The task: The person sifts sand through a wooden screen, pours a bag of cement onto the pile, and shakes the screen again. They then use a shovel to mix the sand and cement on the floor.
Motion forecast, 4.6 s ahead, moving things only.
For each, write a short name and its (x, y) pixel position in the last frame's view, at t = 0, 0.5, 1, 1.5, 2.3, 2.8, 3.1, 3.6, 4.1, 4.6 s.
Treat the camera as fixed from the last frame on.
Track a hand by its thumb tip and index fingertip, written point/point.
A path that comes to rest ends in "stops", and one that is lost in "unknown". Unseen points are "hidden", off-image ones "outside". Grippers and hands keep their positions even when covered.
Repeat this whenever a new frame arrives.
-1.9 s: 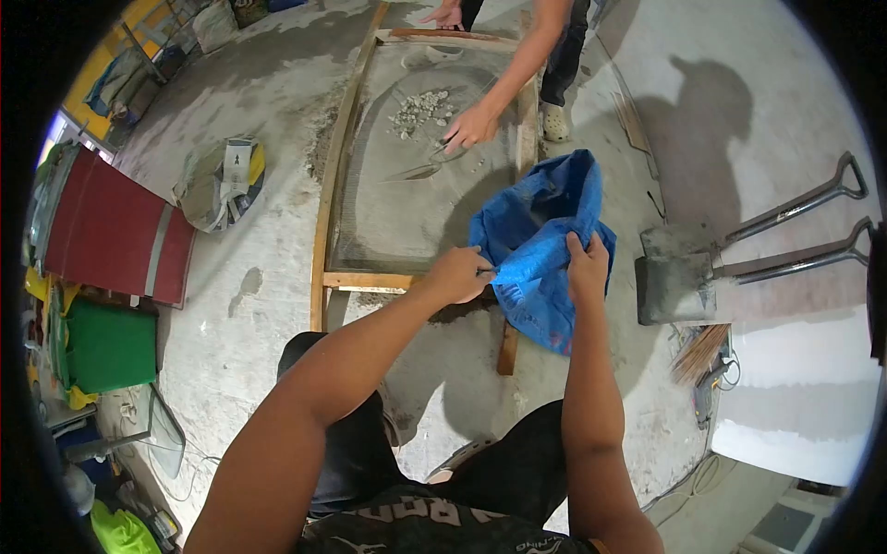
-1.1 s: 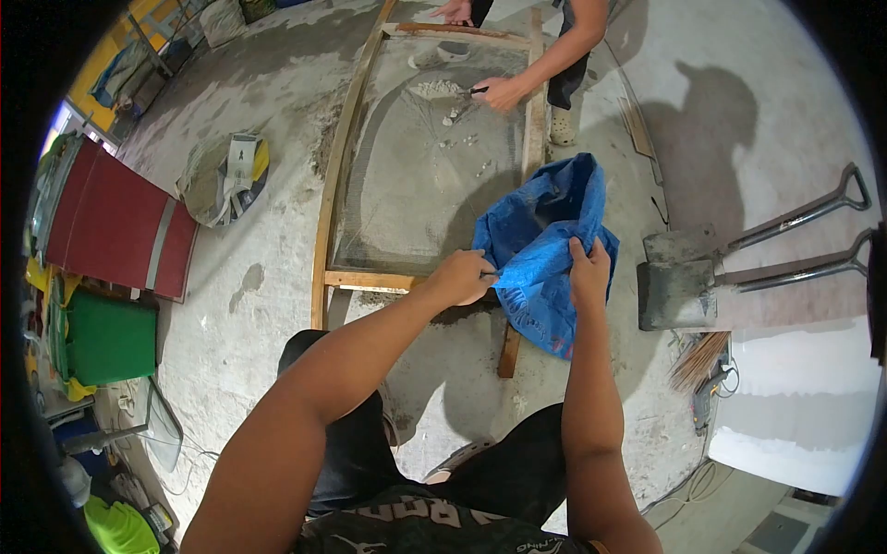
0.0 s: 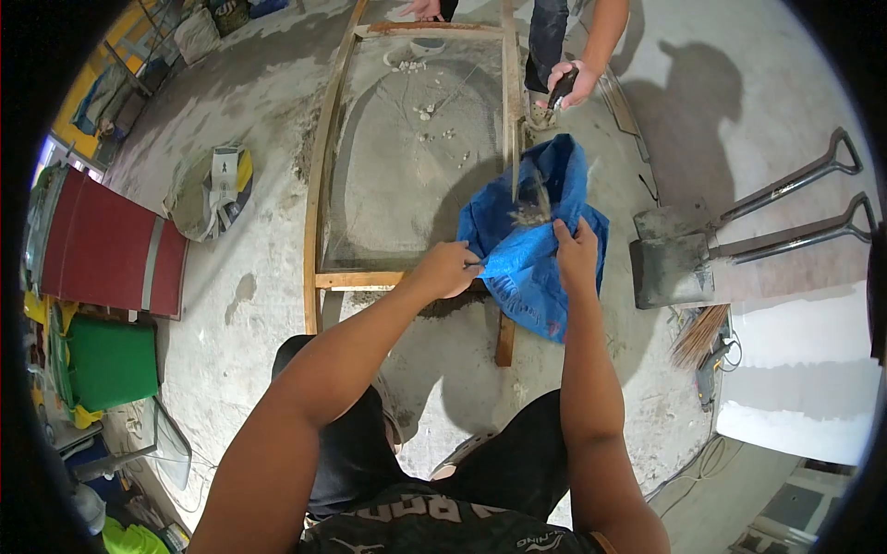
blue woven sack: (534, 235) (533, 235) (533, 238) (534, 238) (537, 239) (537, 238) (541, 237) (627, 256) (653, 324) (676, 427)
left hand: (480, 266)/(474, 264) (485, 267)/(481, 265) (483, 268)/(479, 266) (484, 268)/(481, 265) (485, 272)/(480, 269) (484, 269)/(479, 268) (492, 268)/(489, 263) (509, 298)/(513, 271) (518, 341)/(517, 306) (573, 410)/(560, 380)
right hand: (557, 218)/(556, 215) (563, 219)/(560, 219) (563, 220)/(561, 219) (564, 220)/(562, 218) (564, 222)/(563, 225) (563, 221)/(561, 220) (571, 222)/(570, 217) (732, 261)/(730, 255) (733, 369)/(762, 383) (752, 462)/(758, 453)

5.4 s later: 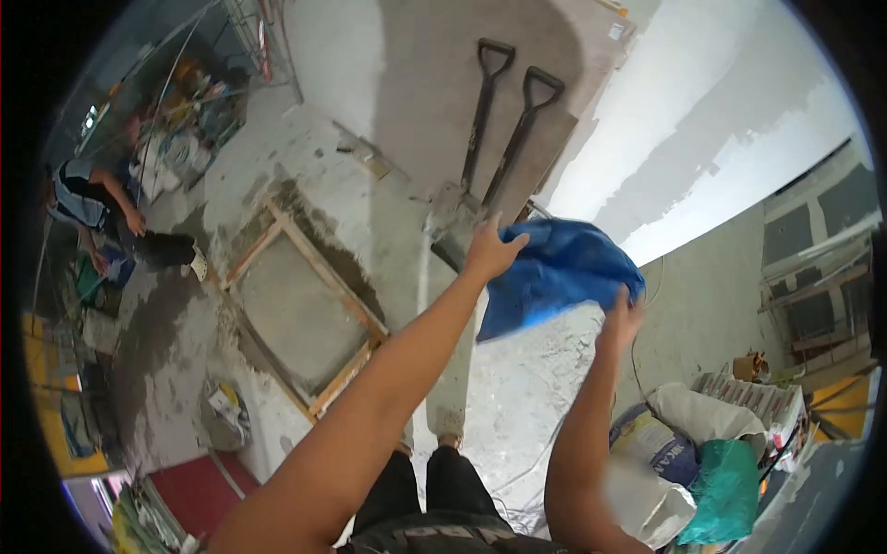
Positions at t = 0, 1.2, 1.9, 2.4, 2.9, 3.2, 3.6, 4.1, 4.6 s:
blue woven sack: (554, 273) (506, 248) stops
printed cement bag: (224, 413) (224, 413) (224, 413) (224, 413) (224, 413) (221, 420) (217, 422) (208, 395) (229, 333)
left hand: (520, 232)/(494, 213) (264, 543)/(272, 544) (265, 520)/(272, 522) (253, 485)/(251, 481) (254, 477)/(253, 478) (257, 479)/(257, 479) (255, 472)/(256, 476) (258, 470)/(255, 470) (274, 470)/(268, 468)
right hand: (625, 283)/(626, 281) (309, 451)/(317, 447) (287, 368)/(290, 365) (268, 441)/(275, 438) (223, 425)/(236, 417) (236, 424)/(239, 423) (231, 434)/(234, 435) (218, 406)/(225, 406) (235, 332)/(244, 325)

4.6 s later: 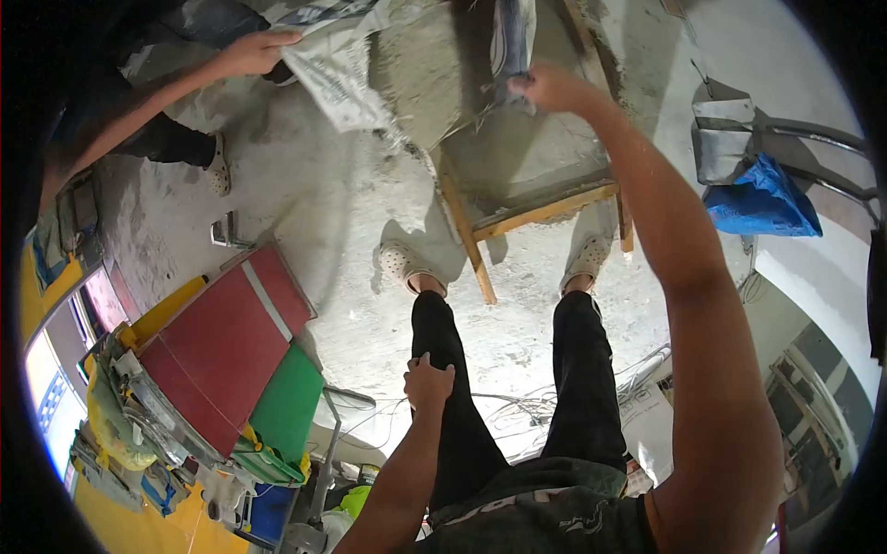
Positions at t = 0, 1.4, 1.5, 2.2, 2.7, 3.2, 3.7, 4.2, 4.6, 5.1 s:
printed cement bag: (416, 62) (522, 70) (523, 67) (533, 53) (540, 81) (533, 60) (546, 45) (540, 45) (526, 46) (509, 59)
left hand: (451, 365)/(424, 352) (481, 365)/(456, 352) (483, 366)/(457, 353) (467, 362)/(441, 349) (462, 360)/(438, 348) (464, 360)/(440, 347) (466, 357)/(442, 345) (468, 356)/(442, 346) (459, 360)/(435, 354) (448, 363)/(425, 356)
right hand: (509, 80)/(522, 74) (593, 123)/(595, 117) (596, 115)/(604, 106) (573, 66)/(577, 63) (595, 158)/(595, 154) (583, 157)/(585, 145) (595, 151)/(598, 141) (590, 137)/(595, 136) (552, 137)/(563, 139) (534, 169)/(546, 173)

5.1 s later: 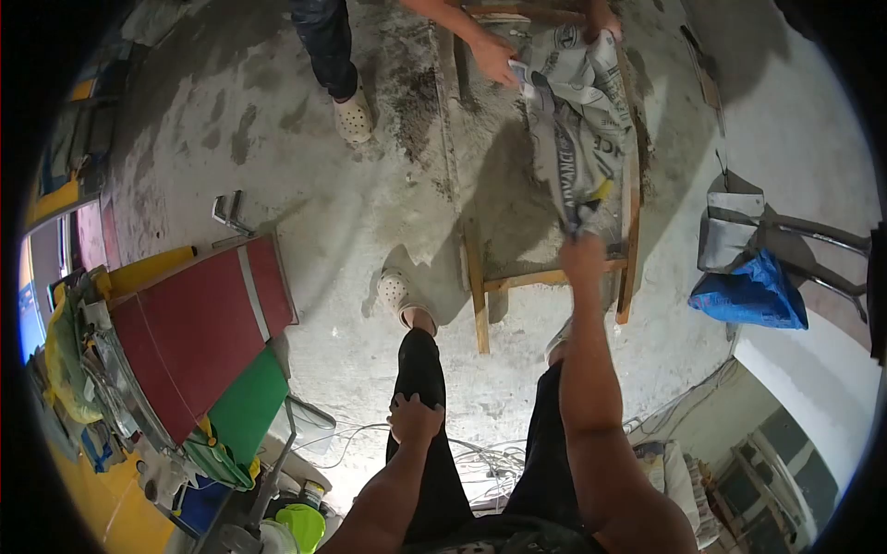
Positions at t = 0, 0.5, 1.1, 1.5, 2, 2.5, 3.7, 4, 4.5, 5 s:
printed cement bag: (575, 122) (573, 91) (580, 104) (643, 126) (682, 159) (692, 159) (598, 180) (620, 181) (632, 167) (643, 170)
left hand: (436, 404)/(414, 393) (434, 404)/(412, 394) (435, 402)/(414, 392) (443, 404)/(420, 392) (452, 399)/(428, 387) (458, 400)/(433, 389) stops
right hand: (568, 233)/(576, 239) (588, 200)/(597, 208) (577, 217)/(583, 222) (609, 235)/(614, 239) (660, 227)/(661, 235) (679, 215)/(685, 222) (625, 178)/(621, 193) (635, 180)/(630, 196) (645, 168)/(645, 186) (646, 187)/(642, 201)

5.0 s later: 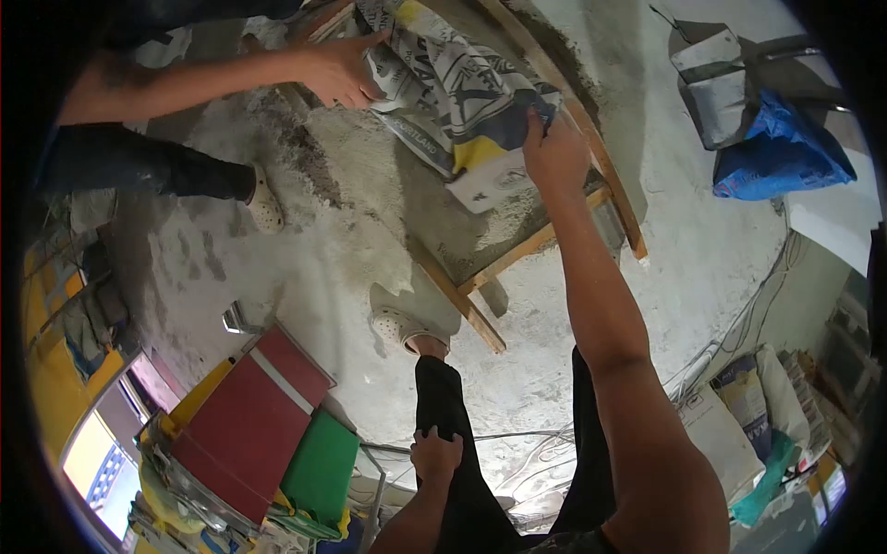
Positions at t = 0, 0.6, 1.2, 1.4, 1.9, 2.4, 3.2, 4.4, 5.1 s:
printed cement bag: (457, 100) (455, 121) (353, 111) (362, 106) (232, 139) (106, 274) hidden hidden hidden
left hand: (453, 431)/(431, 423) (451, 435)/(429, 428) (443, 437)/(422, 430) (444, 438)/(422, 431) (436, 434)/(418, 433) (372, 451)/(372, 441) (396, 532)/(397, 516) outside outside
right hand: (524, 104)/(539, 122) (556, 70)/(578, 76) (589, 80)/(608, 86) (586, 89)/(600, 97) (626, 51)/(648, 94) (547, 106)/(605, 116) (544, 527)/(555, 494) (709, 474)/(704, 469) (740, 493)/(751, 458)

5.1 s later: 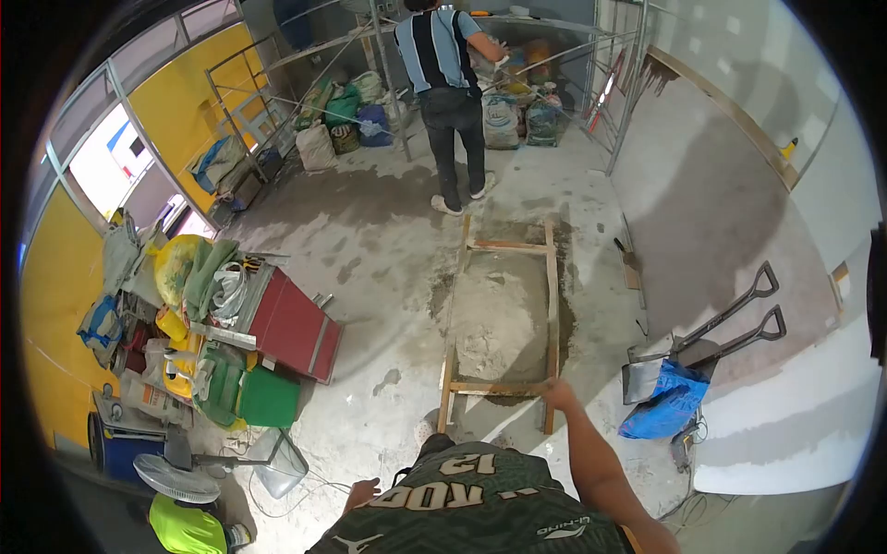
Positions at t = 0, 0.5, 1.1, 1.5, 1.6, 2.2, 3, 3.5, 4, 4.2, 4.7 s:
left hand: (380, 477)/(376, 479) (382, 440)/(380, 441) (433, 393)/(428, 397) (409, 419)/(404, 429) (407, 424)/(401, 435) (420, 426)/(416, 430) (435, 416)/(429, 420) (406, 434)/(399, 444) (420, 426)/(415, 430) stops
right hand: (539, 386)/(546, 384) (580, 456)/(582, 462) (577, 467)/(573, 474) (577, 452)/(575, 457) (575, 449)/(574, 454) (572, 446)/(573, 449) (563, 468)/(565, 466) (543, 448)/(548, 446) (546, 453)/(551, 454) (546, 459)/(551, 460) (549, 461)/(553, 460)

